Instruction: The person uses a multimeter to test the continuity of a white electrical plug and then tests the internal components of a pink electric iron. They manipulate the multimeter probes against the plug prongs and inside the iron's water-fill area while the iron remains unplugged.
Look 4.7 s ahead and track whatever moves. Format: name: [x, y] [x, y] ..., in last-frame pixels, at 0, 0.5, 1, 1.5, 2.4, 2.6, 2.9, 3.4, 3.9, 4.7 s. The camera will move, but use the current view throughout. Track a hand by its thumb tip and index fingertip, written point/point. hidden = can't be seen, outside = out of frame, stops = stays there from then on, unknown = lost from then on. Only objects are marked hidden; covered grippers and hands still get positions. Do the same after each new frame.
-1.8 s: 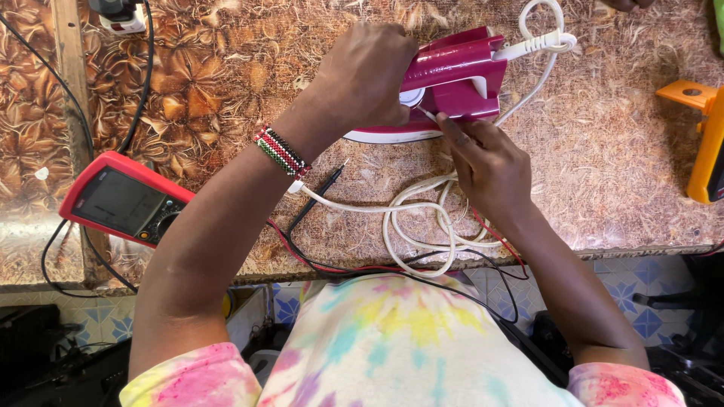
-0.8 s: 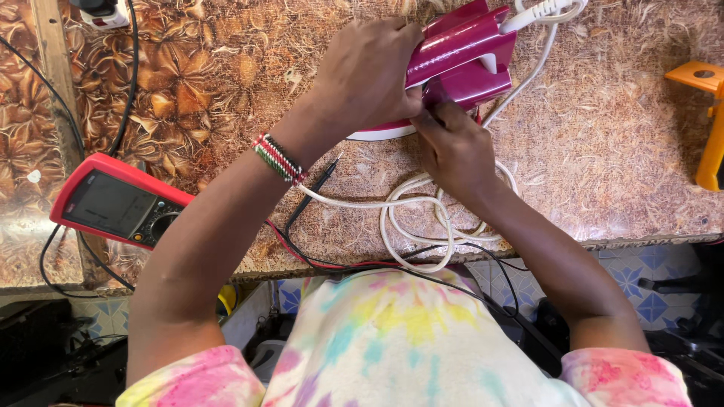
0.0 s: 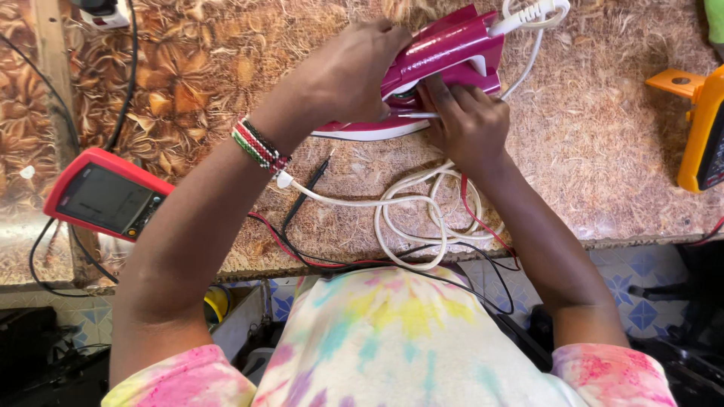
pink and white electric iron: [419, 77] [418, 75] [410, 77] [396, 74] [395, 70] [396, 69] [396, 67] [396, 68] [397, 76] [398, 87]
round white dial knob: [405, 87] [411, 88] [522, 124] [502, 131] stops
small tester screwdriver: [423, 115] [421, 130] [571, 119] [548, 126] [443, 148] [442, 147] [444, 148] [443, 148] [425, 134] [412, 122]
left hand: [388, 110]/[403, 57] [390, 110]/[410, 39] [379, 105]/[391, 68] [365, 101]/[377, 52] [370, 101]/[376, 44] [369, 100]/[371, 41] [370, 101]/[366, 45] [370, 101]/[365, 46] [372, 105]/[359, 56] [367, 108]/[338, 98]
right hand: [425, 93]/[427, 75] [422, 105]/[421, 87] [537, 116]/[532, 123] [530, 123]/[528, 116] [432, 150]/[443, 95] [433, 151]/[443, 96] [438, 153]/[445, 96] [431, 150]/[444, 95] [412, 138]/[425, 86] [406, 125]/[409, 77]

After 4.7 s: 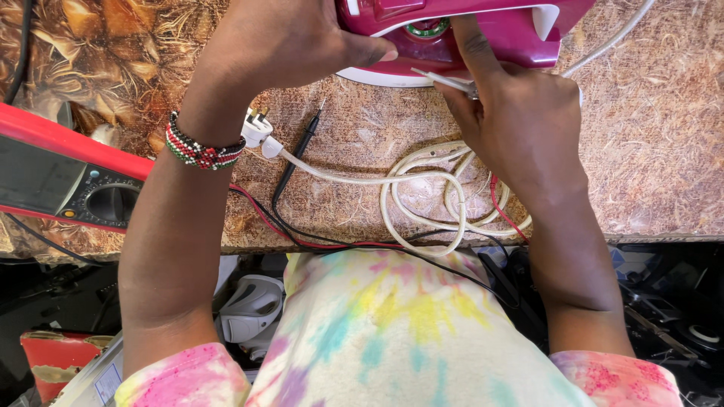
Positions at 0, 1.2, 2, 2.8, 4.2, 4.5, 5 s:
round white dial knob: [565, 100] [565, 100] [565, 100] [565, 100] [520, 140] [435, 205] [208, 217]
small tester screwdriver: [452, 83] [455, 39] [467, 68] [615, 122] [552, 165] [473, 233] [456, 228]
left hand: [391, 54]/[350, 33] [392, 53]/[350, 35] [396, 53]/[359, 17] [395, 55]/outside [459, 158]/[448, 75] [442, 237]/[447, 175] [238, 238]/[177, 200]
right hand: [441, 84]/[461, 12] [451, 12]/[456, 13] [455, 21]/[465, 13] [588, 96]/[594, 86] [519, 157]/[544, 130] [434, 222]/[448, 188] [415, 223]/[415, 190]

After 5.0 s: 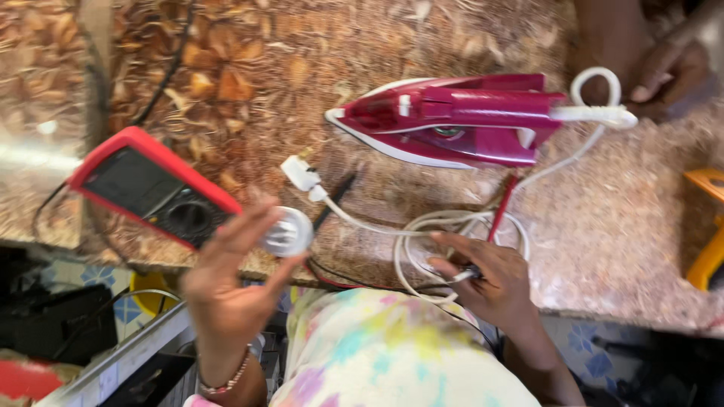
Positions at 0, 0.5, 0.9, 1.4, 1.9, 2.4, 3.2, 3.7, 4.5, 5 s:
pink and white electric iron: [450, 120] [450, 120] [450, 120] [450, 120] [462, 127] [466, 124] [465, 112] [466, 116] [463, 142] [464, 138]
round white dial knob: [287, 232] [31, 172] [51, 157] stops
small tester screwdriver: [465, 274] [451, 263] [439, 257] [471, 252] [461, 224] [451, 217] [453, 217] [458, 219] [459, 234] [461, 238]
left hand: [303, 251]/[275, 214] [62, 173]/[8, 162] [68, 160]/outside [402, 199]/[383, 156] [430, 155]/[412, 107] [425, 149]/[419, 96] [425, 142]/[424, 97] [412, 146]/[426, 107] [406, 175]/[426, 167] [407, 172]/[428, 166]
right hand: [432, 267]/[436, 240] [424, 260]/[422, 238] [420, 251]/[421, 232] [444, 247]/[453, 218] [454, 241]/[459, 215] [445, 229]/[452, 205] [447, 222]/[449, 201] [447, 224]/[451, 199] [452, 238]/[459, 224] [451, 239]/[457, 226]

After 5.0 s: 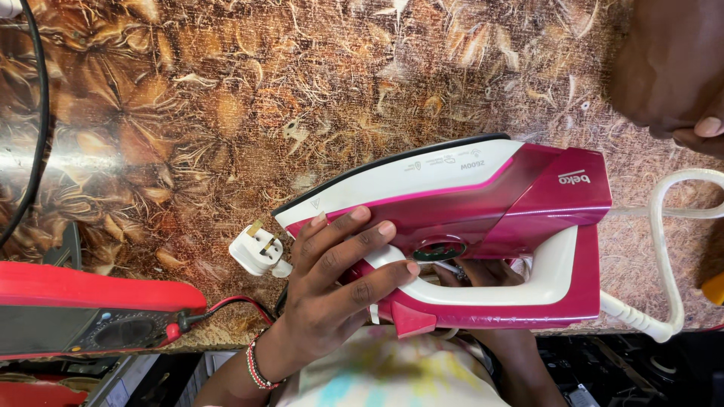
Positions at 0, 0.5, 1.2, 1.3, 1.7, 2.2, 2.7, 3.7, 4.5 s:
pink and white electric iron: [458, 226] [460, 237] [463, 240] [464, 236] [466, 243] [455, 222] [444, 273] [430, 225] [397, 221]
small tester screwdriver: [454, 270] [450, 269] [454, 267] [454, 267] [455, 267] [457, 270] [456, 279] [527, 254] [453, 273]
left hand: [382, 288]/[411, 268] [386, 304]/[413, 274] [386, 292]/[414, 276] [391, 296]/[413, 273] [389, 307]/[414, 279] [376, 260]/[400, 219] [391, 297]/[385, 228] [320, 255]/[320, 215] [274, 197]/[266, 150]
right hand: [443, 272]/[449, 256] [443, 270]/[451, 256] [447, 282]/[456, 269] [445, 277]/[453, 263] [445, 270]/[452, 254] [442, 273]/[444, 253] [446, 290]/[454, 261] [487, 244]/[509, 234] [444, 271]/[474, 232]

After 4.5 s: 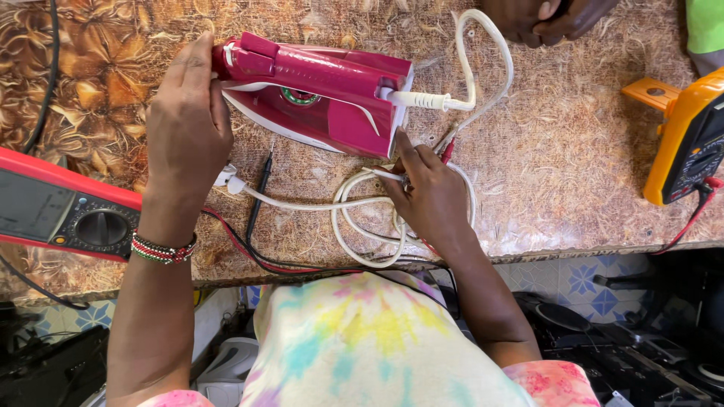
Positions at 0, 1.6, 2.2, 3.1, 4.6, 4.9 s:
pink and white electric iron: [315, 96] [341, 93] [336, 93] [322, 98] [336, 94] [336, 93]
small tester screwdriver: [391, 176] [431, 133] [436, 100] [378, 146] [314, 177] [287, 160]
left hand: [215, 79]/[203, 32] [244, 81]/[224, 33] [280, 141]/[248, 93] [244, 155]/[248, 111] [270, 156]/[246, 106] [268, 157]/[249, 104]
right hand: [385, 178]/[398, 132] [411, 133]/[427, 103] [420, 98]/[449, 67] [371, 148]/[374, 101] [326, 187]/[315, 176] [300, 173]/[287, 156]

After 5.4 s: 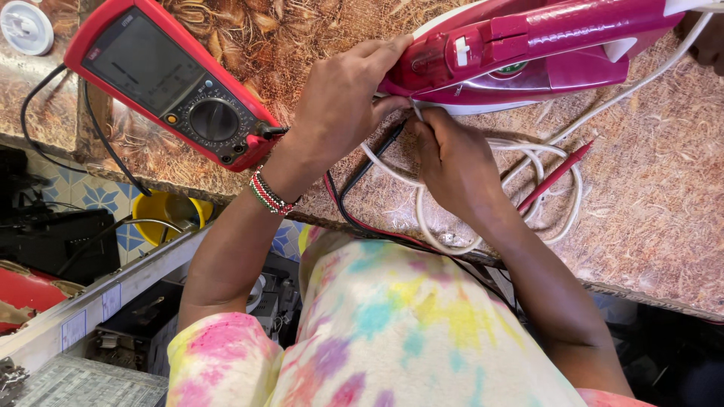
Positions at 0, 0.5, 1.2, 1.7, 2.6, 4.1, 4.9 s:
pink and white electric iron: [515, 54] [511, 56] [516, 52] [514, 57] [516, 109] [480, 21] [501, 24]
small tester screwdriver: [417, 111] [415, 108] [559, 64] [559, 73] [626, 155] outside [457, 100]
left hand: [410, 107]/[408, 36] [409, 105]/[408, 41] [401, 98]/[411, 33] [420, 145]/[400, 97] [419, 194]/[408, 132] [418, 95]/[383, 41] [447, 76]/[427, 8]
right hand: [420, 127]/[414, 128] [425, 140]/[414, 116] [515, 67]/outside [537, 48]/[557, 7] [589, 76]/[613, 98] outside [460, 114]/[451, 92]

